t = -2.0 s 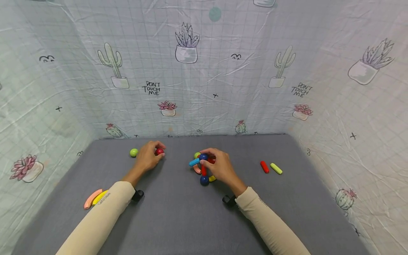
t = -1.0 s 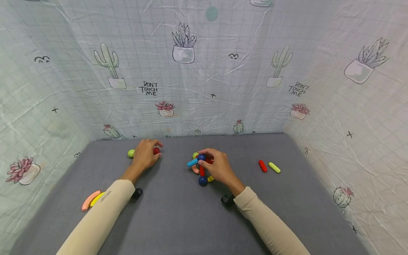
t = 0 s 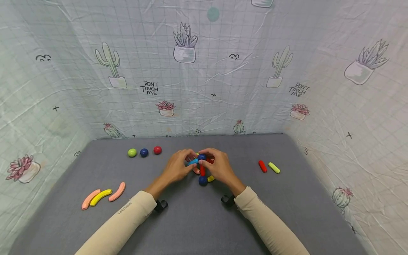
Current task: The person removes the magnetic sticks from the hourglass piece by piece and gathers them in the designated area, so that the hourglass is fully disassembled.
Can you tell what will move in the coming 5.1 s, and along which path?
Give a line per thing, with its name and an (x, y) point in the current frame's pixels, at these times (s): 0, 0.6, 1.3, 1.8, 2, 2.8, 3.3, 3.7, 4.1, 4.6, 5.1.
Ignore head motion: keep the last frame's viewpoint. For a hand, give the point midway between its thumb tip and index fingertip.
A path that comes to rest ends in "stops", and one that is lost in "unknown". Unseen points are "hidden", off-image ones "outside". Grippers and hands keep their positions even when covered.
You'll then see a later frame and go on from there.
light blue straight stick: (193, 162) (192, 158) (198, 153) (198, 153) (198, 152) (214, 147) (246, 149) (269, 152) (276, 160) (274, 161) (276, 164)
left hand: (196, 162) (196, 157) (196, 151) (193, 158) (197, 159) (200, 159) (200, 159) (200, 159) (200, 159) stops
right hand: (197, 157) (198, 158) (197, 157) (196, 155) (194, 154) (212, 147) (244, 148) (268, 153) (275, 161) (275, 160) (236, 153)

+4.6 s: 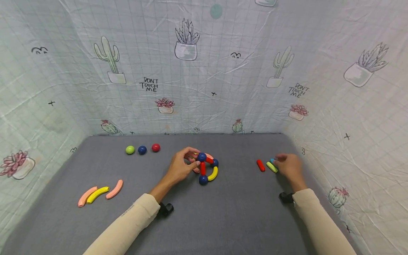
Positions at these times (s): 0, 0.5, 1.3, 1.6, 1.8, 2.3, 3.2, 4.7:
dark blue ball: (201, 157) (201, 157) (202, 157) (202, 156) (203, 156) (202, 155) (201, 153) (159, 147)
left hand: (198, 158) (197, 159) (196, 161) (199, 160) (200, 160) (200, 159) (199, 155) (157, 148)
right hand: (273, 160) (236, 152) (197, 157) (197, 157) (198, 156) (199, 155) (202, 161) (202, 162)

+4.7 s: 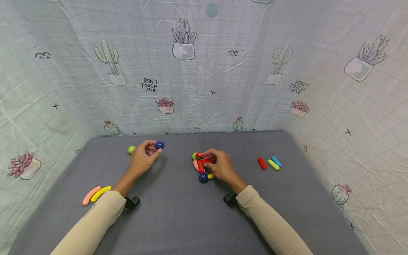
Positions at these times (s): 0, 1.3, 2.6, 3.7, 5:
dark blue ball: (159, 146) (119, 153) stops
red straight stick: (207, 161) (208, 161) (207, 161) (206, 157) (258, 157)
left hand: (158, 147) (115, 154) (194, 165) (200, 167) (195, 156)
right hand: (202, 161) (202, 161) (204, 162) (205, 161) (257, 159)

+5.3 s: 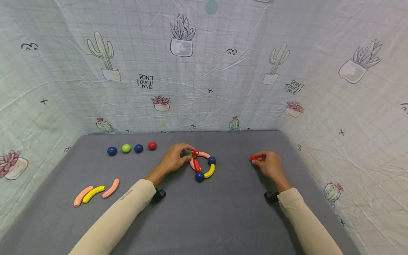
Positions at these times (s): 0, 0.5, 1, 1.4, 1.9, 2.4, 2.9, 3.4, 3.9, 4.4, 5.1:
red straight stick: (197, 166) (197, 166) (200, 170) (199, 171) (200, 167) (229, 157) (259, 161) (269, 170) stops
green ball: (192, 154) (189, 160) (187, 162) stops
left hand: (192, 155) (191, 160) (190, 163) stops
right hand: (253, 159) (231, 159) (200, 173) (198, 174) (200, 169) (228, 159) (258, 163) (270, 172) (254, 162) (211, 159) (194, 161)

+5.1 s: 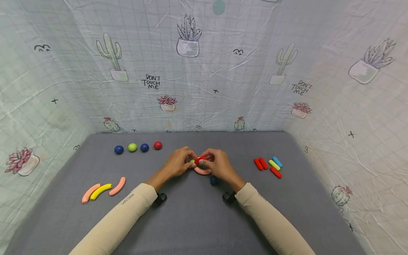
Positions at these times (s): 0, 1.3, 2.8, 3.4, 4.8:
red straight stick: (200, 160) (263, 150) (265, 155) stops
dark blue ball: (214, 181) (214, 181) (212, 182) (208, 183) (206, 183)
yellow curved stick: (219, 170) (219, 170) (218, 174) (216, 176) (214, 179)
green ball: (193, 163) (193, 163) (192, 164) hidden (198, 152)
pink curved stick: (203, 171) (203, 171) (203, 171) (194, 173) (189, 152)
left hand: (195, 164) (195, 163) (195, 165) (196, 170) (189, 151)
right hand: (199, 161) (263, 151) (214, 176) (207, 180) (209, 183)

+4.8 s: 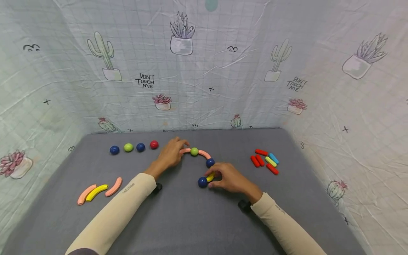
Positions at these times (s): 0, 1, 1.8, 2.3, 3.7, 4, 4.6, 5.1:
dark blue ball: (203, 182) (201, 180) (165, 164) (141, 156) stops
yellow curved stick: (210, 177) (209, 175) (204, 177) (200, 180) (193, 179) (194, 181) (178, 181) (148, 180)
dark blue ball: (210, 163) (209, 162) (211, 167) (209, 170) (203, 176) stops
green ball: (194, 152) (194, 152) (198, 152) (201, 154) (208, 157) (208, 158) (211, 158) (211, 160)
pink curved stick: (185, 151) (183, 150) (187, 150) (191, 149) (202, 149) (201, 149) (207, 149) (207, 149)
pink curved stick: (205, 154) (205, 154) (207, 155) (209, 158) hidden hidden hidden (212, 170)
left hand: (185, 150) (204, 181) (168, 164) (144, 156) (193, 182) (196, 182) (183, 181) (151, 181)
right hand: (205, 182) (208, 175) (208, 172) (207, 173) (202, 177) (205, 177) (204, 174) (209, 165)

